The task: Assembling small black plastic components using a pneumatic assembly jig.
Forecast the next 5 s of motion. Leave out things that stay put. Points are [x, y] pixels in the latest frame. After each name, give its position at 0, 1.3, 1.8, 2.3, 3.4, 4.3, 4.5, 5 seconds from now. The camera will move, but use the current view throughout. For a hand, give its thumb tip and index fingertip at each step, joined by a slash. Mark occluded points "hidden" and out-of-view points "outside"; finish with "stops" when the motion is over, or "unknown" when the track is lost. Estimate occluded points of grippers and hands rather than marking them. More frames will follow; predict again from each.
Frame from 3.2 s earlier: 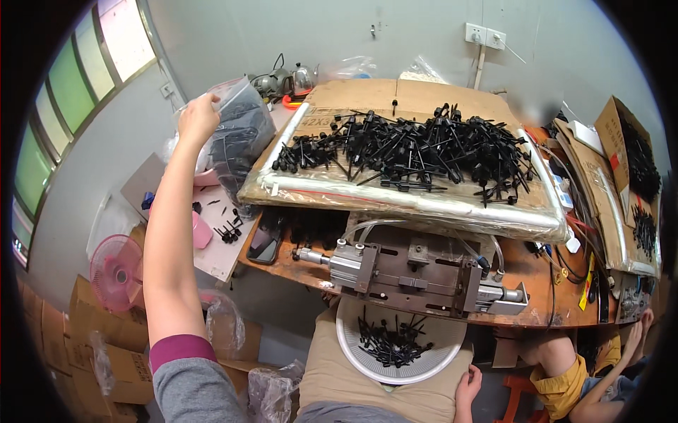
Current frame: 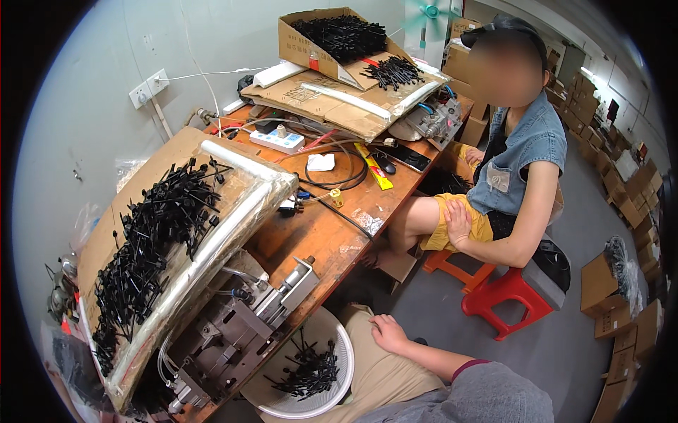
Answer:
right hand: [374, 328]/[372, 321] [371, 328]/[369, 321] [367, 329]/[364, 321] [374, 328]/[372, 320] [430, 387]/[425, 378] [435, 337]/[435, 332] [398, 325]/[396, 322] [202, 321]/[189, 322]

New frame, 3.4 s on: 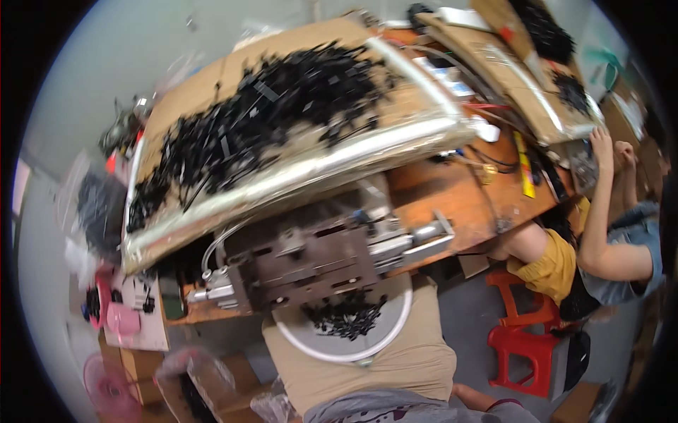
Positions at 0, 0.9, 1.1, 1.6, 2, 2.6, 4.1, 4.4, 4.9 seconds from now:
first bunch of black plastic stems: hidden hidden hidden hidden hidden [271, 100] [373, 328] [378, 328] [380, 326]
left hand: [300, 400]/[293, 389] [301, 359]/[297, 345] [356, 367]/[360, 353] [367, 367]/[372, 355] [370, 379]/[377, 366] [354, 377]/[365, 365] [321, 324]/[317, 309] [320, 317]/[316, 300] [319, 316]/[315, 303]
right hand: [423, 386]/[424, 375] [462, 347]/[465, 342] [453, 321]/[453, 318] [315, 243]/[301, 241] [253, 158]/[229, 149] [253, 121]/[259, 106] [359, 313]/[354, 310] [359, 314]/[357, 311] [362, 308]/[360, 307]

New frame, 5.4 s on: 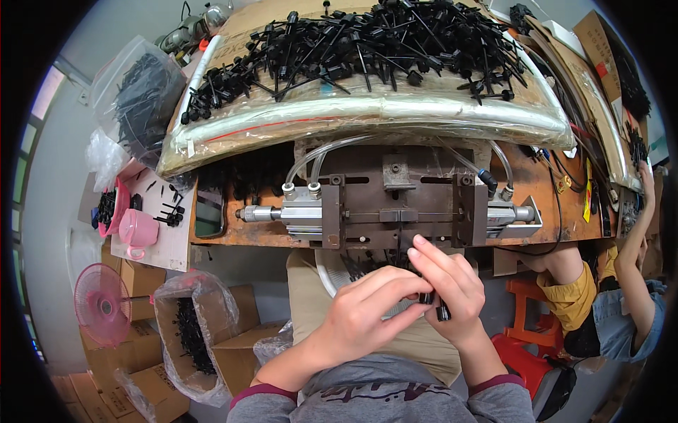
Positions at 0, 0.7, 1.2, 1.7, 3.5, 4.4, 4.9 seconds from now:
first bunch of black plastic stems: [436, 301] [473, 288] [439, 308] [411, 250] [400, 202] hidden hidden
second bunch of black plastic stems: hidden hidden hidden hidden hidden [422, 68] [460, 65]
left hand: [420, 305]/[425, 284] [394, 262]/[399, 248] [403, 273]/[405, 252] [408, 295]/[408, 277] [409, 331]/[408, 315] [411, 348]/[401, 330] [411, 340]/[406, 326]
right hand: [424, 282]/[420, 254] [451, 276]/[461, 265] [442, 280]/[442, 264] [442, 265]/[440, 249] [407, 268]/[404, 251] [428, 74]/[429, 57] [455, 80]/[463, 74]

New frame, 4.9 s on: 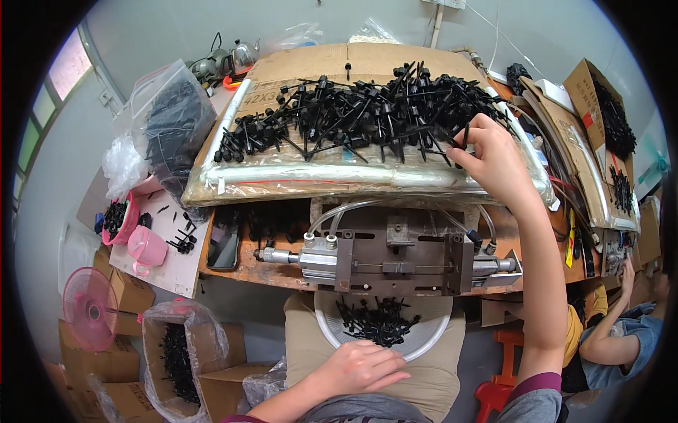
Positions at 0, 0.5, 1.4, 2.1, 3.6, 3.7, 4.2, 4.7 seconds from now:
second bunch of black plastic stems: [458, 140] [457, 146] [477, 128] [437, 286] [461, 314] [459, 314] [461, 315] [465, 313]
black plastic stem: hidden hidden hidden hidden [398, 273] [398, 268] [398, 259] [400, 260]
thin black plastic stem: hidden hidden hidden hidden [384, 351] [394, 346] [407, 335] [407, 336]
left hand: [404, 375]/[399, 363] [406, 373]/[406, 362] [406, 347]/[413, 333] [406, 336]/[410, 312] [388, 324]/[392, 311] [389, 319]/[394, 306] [391, 308]/[393, 296] [397, 315]/[402, 295]
right hand: [453, 153]/[460, 147] [459, 156]/[456, 141] [473, 119]/[470, 118] [429, 280]/[423, 277] [444, 312]/[444, 305] [444, 312]/[445, 305] [443, 315]/[447, 309] [456, 309]/[457, 305]

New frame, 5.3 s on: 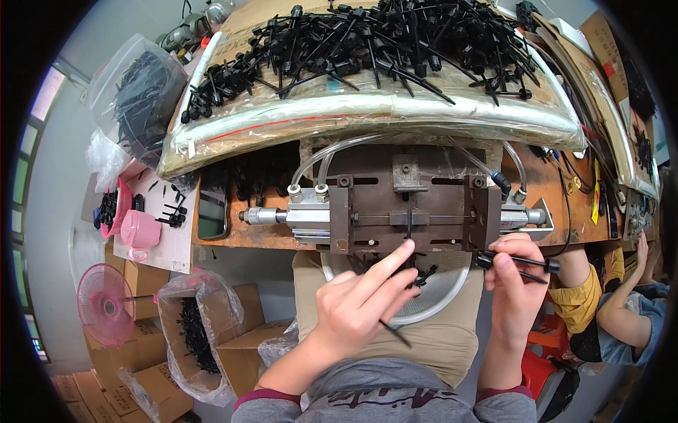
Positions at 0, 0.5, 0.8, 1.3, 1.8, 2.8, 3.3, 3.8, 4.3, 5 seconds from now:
second bunch of black plastic stems: [514, 263] [509, 289] [504, 297] [461, 296] [469, 239] [454, 280] [446, 299] [450, 295] [466, 281] [452, 295]
black plastic stem: [409, 224] [409, 209] [409, 208] [409, 220] hidden hidden hidden hidden hidden hidden
thin black plastic stem: [395, 333] [422, 296] [424, 294] [403, 361] [404, 341] [399, 362] [396, 372] [367, 358] [402, 298] [410, 287]
left hand: [412, 294]/[409, 276] [409, 266]/[407, 254] [410, 266]/[407, 253] [444, 333]/[452, 305] [412, 296]/[421, 274] [383, 262]/[384, 260] [431, 324]/[430, 324] [418, 331]/[429, 312] [400, 269]/[403, 254] [410, 273]/[409, 257]
right hand: [496, 257]/[497, 249] [482, 265]/[490, 250] [484, 263]/[490, 249] [458, 268]/[458, 249] [464, 255]/[470, 238] [439, 306]/[442, 296] [433, 306]/[416, 297] [441, 295]/[432, 296] [452, 290]/[446, 269] [446, 290]/[451, 290]

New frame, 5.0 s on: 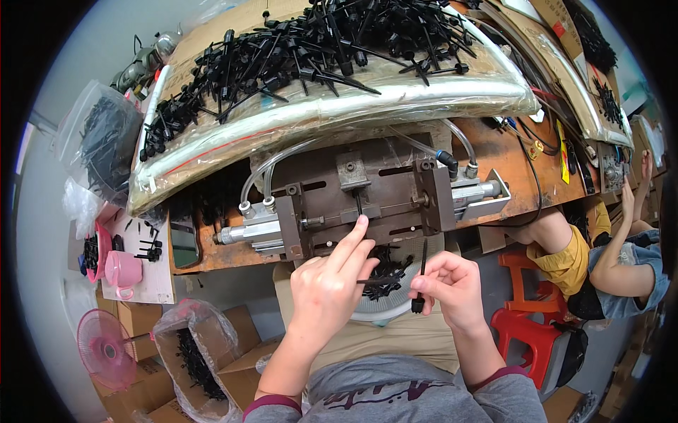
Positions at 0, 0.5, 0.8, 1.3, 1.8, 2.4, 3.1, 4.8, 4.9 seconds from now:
black plastic stem: hidden [367, 221] [360, 203] [361, 212] hidden hidden hidden hidden hidden
thin black plastic stem: [376, 281] [374, 313] [387, 278] [384, 280] [401, 280] [301, 318] hidden hidden hidden
left hand: [374, 267]/[369, 251] [376, 285]/[376, 268] [367, 263]/[365, 248] [377, 272]/[377, 254] [392, 307]/[391, 319] [297, 330]/[323, 336] [110, 232]/[112, 216] [379, 309]/[382, 278] [379, 308]/[382, 277]
right hand: [413, 278]/[419, 277] [414, 261]/[406, 254] [413, 272]/[406, 267] [397, 282]/[393, 264] [416, 262]/[399, 262] [174, 150]/[163, 119] [168, 66]/[159, 54] [379, 75]/[369, 55] [382, 73]/[373, 54]

